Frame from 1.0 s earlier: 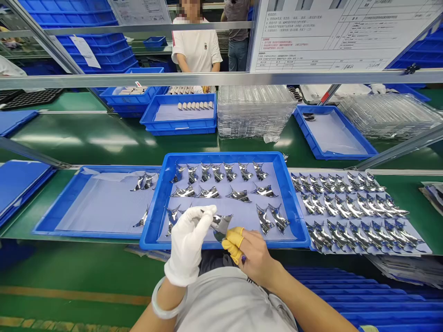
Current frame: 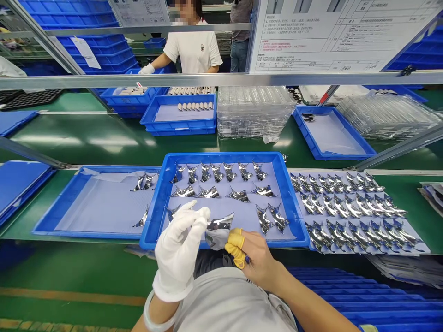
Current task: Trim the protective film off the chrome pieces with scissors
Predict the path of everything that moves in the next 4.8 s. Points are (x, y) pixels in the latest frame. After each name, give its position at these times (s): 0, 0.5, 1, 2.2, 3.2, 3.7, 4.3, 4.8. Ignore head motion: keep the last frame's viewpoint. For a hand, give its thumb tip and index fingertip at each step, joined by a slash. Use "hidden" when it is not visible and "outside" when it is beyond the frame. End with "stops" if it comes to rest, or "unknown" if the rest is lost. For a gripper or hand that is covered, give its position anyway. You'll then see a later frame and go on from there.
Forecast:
curved chrome piece: (218, 231) (223, 226) (221, 229) (224, 228) (215, 246) (217, 240) (220, 235) (219, 234)
slim blue-tipped trimming tool: (247, 259) (246, 245) (250, 250) (249, 255) (246, 240) (252, 243) (253, 239) (252, 227)
left hand: (201, 222)/(204, 217) (214, 244)/(225, 235) (222, 243)/(222, 216) (209, 230)/(212, 220) (208, 209)/(204, 209) (211, 210)/(206, 206) (215, 200)/(211, 201) unknown
right hand: (232, 243)/(228, 257) (228, 238)/(227, 251) (231, 245)/(238, 259) (237, 241)/(228, 248) (227, 233)/(230, 246) (230, 235)/(229, 246) (229, 232)/(232, 242) (225, 218)/(235, 230)

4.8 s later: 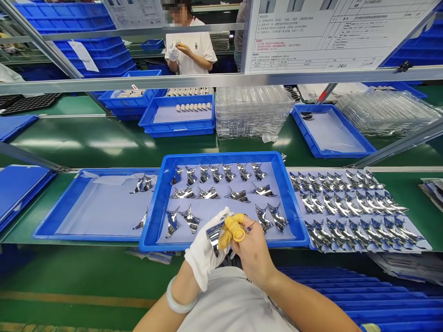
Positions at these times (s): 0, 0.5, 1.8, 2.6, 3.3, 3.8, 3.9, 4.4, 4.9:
curved chrome piece: (216, 236) (215, 237) (218, 233) (215, 233) (216, 237) (221, 242) (218, 241) (215, 241) (223, 242)
slim blue-tipped trimming tool: (248, 229) (248, 244) (251, 235) hidden hidden hidden hidden hidden hidden
right hand: (222, 220)/(232, 232) (220, 239)/(225, 250) (235, 228)/(227, 222) (231, 238)/(217, 232) (229, 235)/(214, 223) (229, 224)/(216, 229) (229, 226)/(215, 226) (228, 237)/(214, 223) (235, 228)/(223, 219)

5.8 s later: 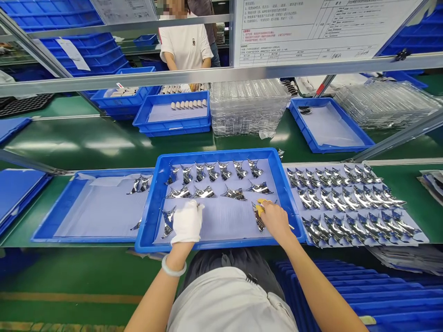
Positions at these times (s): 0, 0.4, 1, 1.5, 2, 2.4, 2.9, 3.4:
curved chrome piece: (258, 217) (253, 216) (222, 222) (215, 234) (215, 233) (214, 234) (218, 229) (207, 250)
slim blue-tipped trimming tool: (290, 227) (283, 219) (245, 235) (244, 238) (243, 251) (238, 259) (240, 245) (240, 247)
left hand: (202, 207)/(199, 208) (204, 206)/(204, 206) (218, 217)/(216, 203) (188, 216)/(201, 209) (206, 221)/(201, 206) (191, 228)/(196, 218) (203, 242)/(206, 232) (197, 213)/(195, 210)
right hand: (262, 207)/(259, 203) (256, 208)/(252, 208) (232, 233)/(226, 222) (226, 236)/(229, 249) (225, 244)/(221, 253) (233, 243)/(217, 244) (220, 243)/(222, 256) (219, 247)/(223, 254)

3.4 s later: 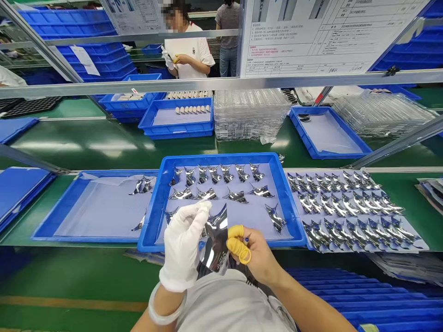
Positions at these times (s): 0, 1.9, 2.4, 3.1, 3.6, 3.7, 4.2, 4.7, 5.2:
curved chrome piece: (215, 243) (220, 229) (225, 236) (236, 234) (246, 236) (250, 234) (246, 234) (237, 215) (234, 210)
slim blue-tipped trimming tool: (246, 242) (249, 230) (257, 247) (261, 249) (255, 260) (254, 258) (250, 267) (247, 256) (256, 235)
left hand: (205, 210)/(203, 207) (227, 207)/(229, 222) (209, 207)/(208, 206) (222, 226)/(211, 206) (214, 231)/(220, 225) (216, 232)/(222, 224) (214, 225)/(217, 211) (214, 213)/(214, 199) (201, 200)/(200, 195)
right hand: (226, 240)/(229, 249) (225, 223)/(232, 238) (233, 242)/(232, 253) (234, 243)/(239, 256) (243, 243)/(230, 247) (244, 241)/(231, 245) (244, 244)/(229, 240) (237, 237)/(228, 239) (226, 228)/(228, 226)

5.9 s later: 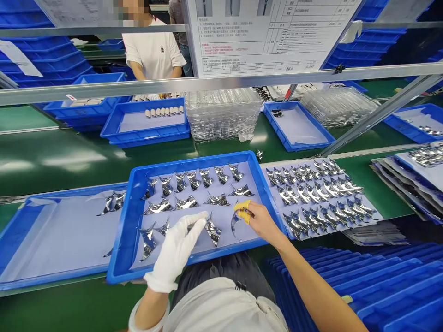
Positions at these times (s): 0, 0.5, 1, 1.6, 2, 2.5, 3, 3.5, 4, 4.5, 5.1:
curved chrome piece: (237, 222) (206, 239) (205, 244) (206, 246) (211, 241) (209, 243) (206, 237) (208, 239) (209, 236) (198, 246) (201, 258)
slim blue-tipped trimming tool: (248, 213) (235, 259) (233, 278) (233, 274) (233, 265) (232, 268) (233, 258) (235, 254) (229, 263) hidden hidden
left hand: (205, 223)/(207, 214) (204, 230)/(204, 215) (182, 228)/(190, 224) (186, 237)/(189, 235) (191, 255)/(196, 243) (191, 247)/(189, 236) (193, 238)/(188, 228) (202, 231)/(192, 218) (192, 227)/(194, 222) (185, 233)/(183, 222) (188, 241)/(189, 232)
right hand: (239, 213)/(236, 213) (218, 255)/(213, 246) (222, 261)/(212, 255) (222, 257)/(214, 262) (221, 251)/(217, 265) (218, 253)/(216, 266) (218, 250)/(217, 262) (218, 249)/(221, 262) (219, 250)/(211, 250) (225, 245)/(207, 224) (224, 262)/(197, 232)

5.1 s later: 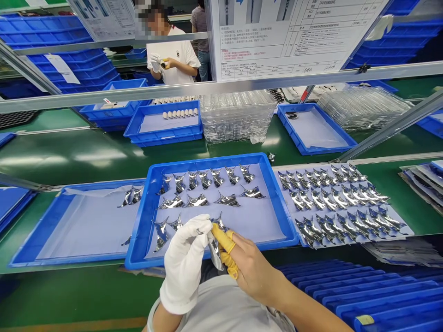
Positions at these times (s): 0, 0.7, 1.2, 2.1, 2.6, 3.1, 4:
curved chrome piece: (215, 251) (215, 248) (214, 239) (216, 231) (214, 230) (209, 241) (213, 249)
slim blue-tipped trimming tool: hidden hidden hidden (235, 253) (238, 249) (241, 250) (241, 245)
left hand: (202, 235)/(203, 226) (203, 233)/(203, 223) (200, 222)/(198, 215) (205, 226)/(200, 208) (197, 231)/(200, 222) (195, 221)/(194, 216) (203, 217)/(198, 213)
right hand: (235, 259)/(211, 227) (231, 242)/(213, 225) (215, 255)/(214, 250) (226, 243)/(219, 241) (225, 239)/(219, 247) (219, 250)/(224, 262) (226, 241)/(227, 249)

